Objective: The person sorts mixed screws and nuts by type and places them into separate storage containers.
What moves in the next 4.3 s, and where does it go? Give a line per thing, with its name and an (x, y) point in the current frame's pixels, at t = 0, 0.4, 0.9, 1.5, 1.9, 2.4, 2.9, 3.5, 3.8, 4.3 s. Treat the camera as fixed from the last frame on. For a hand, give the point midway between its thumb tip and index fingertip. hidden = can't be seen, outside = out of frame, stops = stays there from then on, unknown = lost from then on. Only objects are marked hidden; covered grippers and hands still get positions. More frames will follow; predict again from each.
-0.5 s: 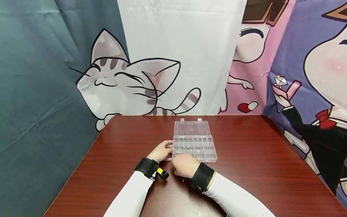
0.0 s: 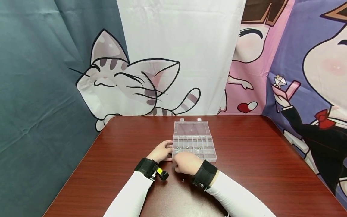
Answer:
small metal screw: (174, 160) (186, 148) (205, 140) (207, 142) hidden hidden hidden hidden hidden hidden
right hand: (174, 168) (184, 154) (202, 144) (207, 146) (207, 146) (204, 146) (188, 155) (184, 166) stops

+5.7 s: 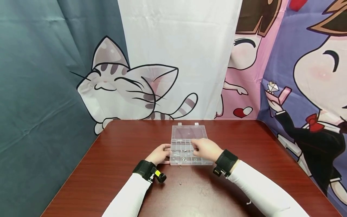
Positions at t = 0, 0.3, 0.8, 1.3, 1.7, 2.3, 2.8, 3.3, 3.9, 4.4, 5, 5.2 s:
small metal screw: (191, 141) (203, 140) hidden hidden hidden hidden hidden hidden hidden hidden hidden hidden
right hand: (192, 151) (200, 147) (204, 148) (203, 149) (199, 149) (180, 171) (180, 170) (182, 171) (183, 171) (184, 171) (185, 173) (186, 173)

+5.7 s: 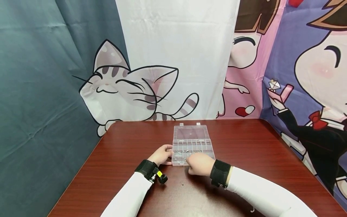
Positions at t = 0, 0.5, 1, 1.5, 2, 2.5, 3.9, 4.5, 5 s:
right hand: (188, 167) (200, 152) (206, 149) (205, 149) (204, 148) (190, 158) (180, 185) (182, 169) (186, 151)

